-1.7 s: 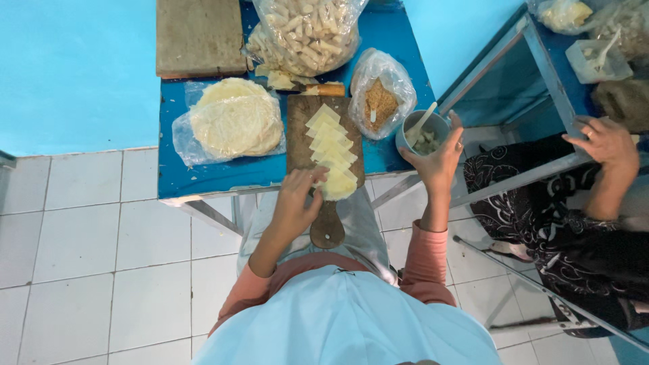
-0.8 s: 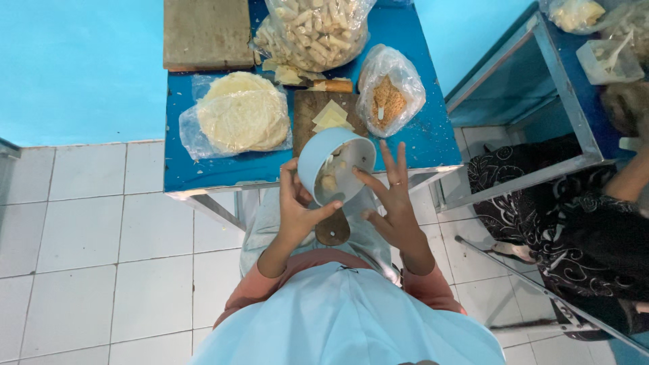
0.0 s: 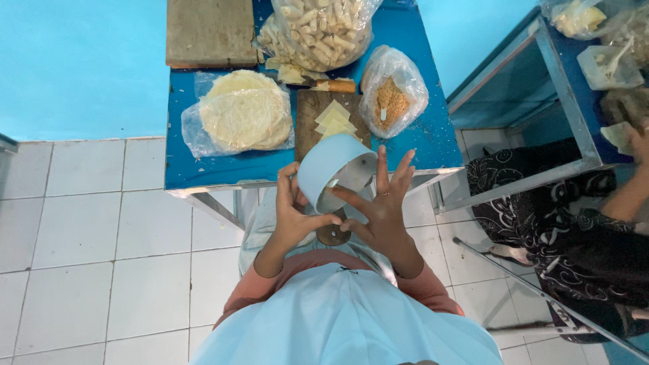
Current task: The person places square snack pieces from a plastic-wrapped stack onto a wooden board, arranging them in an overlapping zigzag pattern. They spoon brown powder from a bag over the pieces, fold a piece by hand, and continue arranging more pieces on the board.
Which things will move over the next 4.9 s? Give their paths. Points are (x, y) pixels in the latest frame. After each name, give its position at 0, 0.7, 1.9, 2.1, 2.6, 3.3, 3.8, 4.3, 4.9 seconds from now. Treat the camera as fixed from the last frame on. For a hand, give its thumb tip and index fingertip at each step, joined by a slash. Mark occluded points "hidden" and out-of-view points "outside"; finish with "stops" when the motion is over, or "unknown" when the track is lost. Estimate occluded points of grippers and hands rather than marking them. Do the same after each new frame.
light blue bowl of paste: (338, 172) (338, 172) (325, 163) (324, 161) (320, 163) (322, 173) (323, 168) (322, 172) (318, 167)
left hand: (339, 221)/(304, 167) (337, 221)/(304, 166) (327, 210)/(292, 159) (322, 204)/(293, 157) (322, 211)/(294, 156) (332, 220)/(290, 168) (331, 217)/(293, 165) (334, 218)/(288, 171) (332, 213)/(287, 166)
right hand: (337, 223)/(334, 190) (351, 205)/(335, 185) (346, 201)/(345, 179) (342, 208)/(341, 190) (358, 216)/(350, 178) (357, 207)/(335, 192) (347, 223)/(345, 187) (355, 202)/(334, 181) (342, 220)/(329, 194)

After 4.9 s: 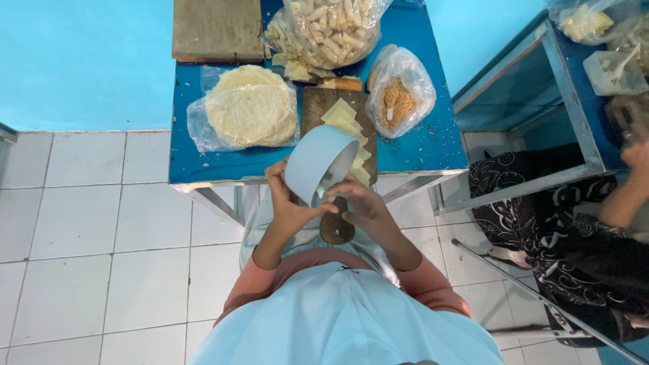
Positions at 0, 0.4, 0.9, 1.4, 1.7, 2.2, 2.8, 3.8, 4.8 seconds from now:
light blue bowl of paste: (321, 165) (322, 165) (326, 168) (336, 135) (420, 149) (428, 143) (434, 144) stops
left hand: (334, 211)/(290, 163) (332, 214)/(290, 163) (335, 216)/(295, 167) (341, 175)/(305, 137) (408, 155)/(405, 155) (373, 174)/(377, 153) (335, 196)/(338, 181) stops
right hand: (343, 219)/(332, 192) (353, 204)/(330, 185) (348, 211)/(334, 188) (416, 210)/(403, 159) (392, 183)/(478, 147) (398, 160)/(468, 140) (354, 184)/(339, 165) (353, 178)/(342, 162) (362, 157)/(352, 149)

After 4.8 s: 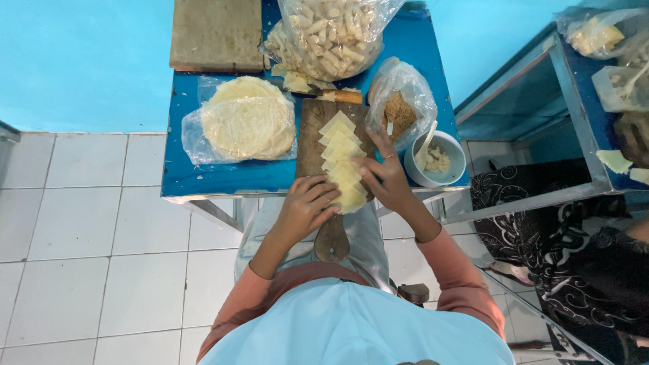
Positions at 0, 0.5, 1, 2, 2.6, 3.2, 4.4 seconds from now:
right hand: (362, 169)/(352, 160) (352, 172)/(347, 147) (349, 166)/(352, 143) (356, 143)/(352, 137) (346, 151)/(342, 136) (352, 143)/(355, 129) (341, 134)/(344, 113)

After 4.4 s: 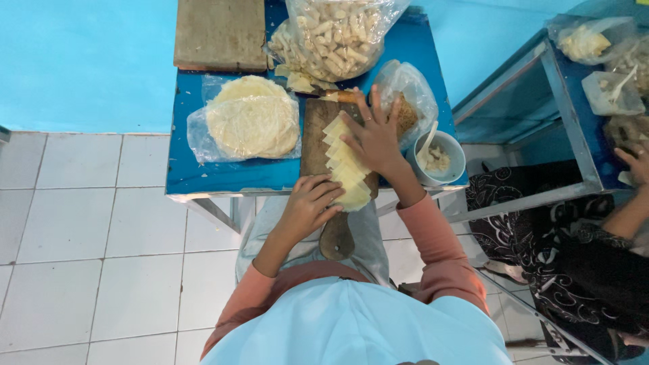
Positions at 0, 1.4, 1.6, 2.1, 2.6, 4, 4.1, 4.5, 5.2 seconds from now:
small translucent powder spoon: (389, 125) (389, 125) (389, 125) (392, 123) (406, 115) (394, 153) (378, 171) (359, 194) (405, 143)
left hand: (340, 209)/(343, 192) (335, 207)/(332, 190) (333, 208)/(329, 189) (329, 209)/(324, 190) (325, 200)/(320, 187) (325, 203)/(319, 200) stops
right hand: (340, 135)/(343, 115) (396, 143)/(430, 115) (380, 128)/(403, 106) (390, 123)/(409, 99) (411, 116)/(422, 98) (423, 153)/(433, 138) (408, 168)/(416, 150) (383, 202)/(395, 195) (419, 160)/(427, 154)

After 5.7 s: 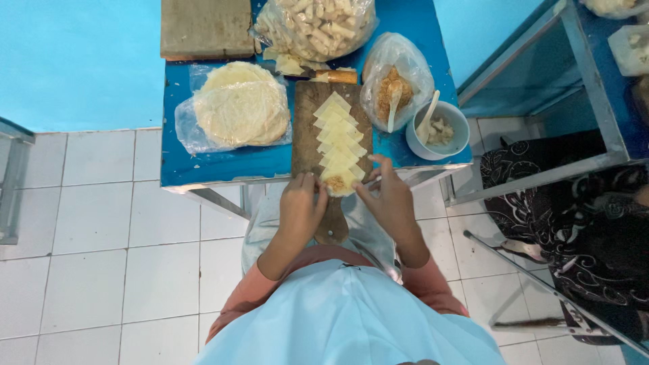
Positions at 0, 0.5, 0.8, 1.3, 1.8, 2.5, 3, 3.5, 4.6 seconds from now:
pale yellow wrapper piece: (340, 182) (341, 184) (341, 185) (340, 184) (342, 182) (341, 181) (342, 182) (340, 179) (345, 154)
left hand: (323, 186)/(317, 186) (335, 189)/(332, 187) (334, 189)/(333, 183) (334, 191)/(335, 182) (338, 194)/(337, 185) (335, 182)/(337, 176) (334, 180)/(337, 175) (332, 176)/(332, 169) (341, 169)/(333, 145)
right hand: (356, 186)/(374, 158) (348, 185)/(367, 163) (348, 185)/(367, 162) (344, 198)/(350, 173) (350, 185)/(356, 163) (345, 190)/(347, 163) (348, 178)/(341, 156) (344, 179)/(341, 156) (355, 156)/(369, 127)

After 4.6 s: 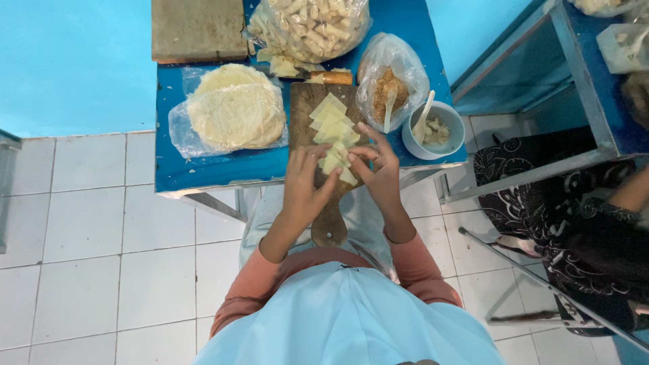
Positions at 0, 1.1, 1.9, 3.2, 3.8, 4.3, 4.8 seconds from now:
small translucent powder spoon: (389, 108) (389, 108) (389, 108) (389, 108) (395, 101) (396, 98) (403, 100)
left hand: (337, 170)/(329, 146) (311, 166)/(307, 154) (325, 174)/(326, 160) (328, 182)/(328, 177) (330, 178)/(314, 165) (328, 176)/(322, 172) (323, 175)/(319, 167)
right hand: (351, 157)/(364, 127) (364, 79)/(368, 43) (347, 171)/(342, 148) (375, 140)/(384, 119) (405, 107)/(412, 86) (407, 103)/(413, 89) (421, 101)/(429, 89)

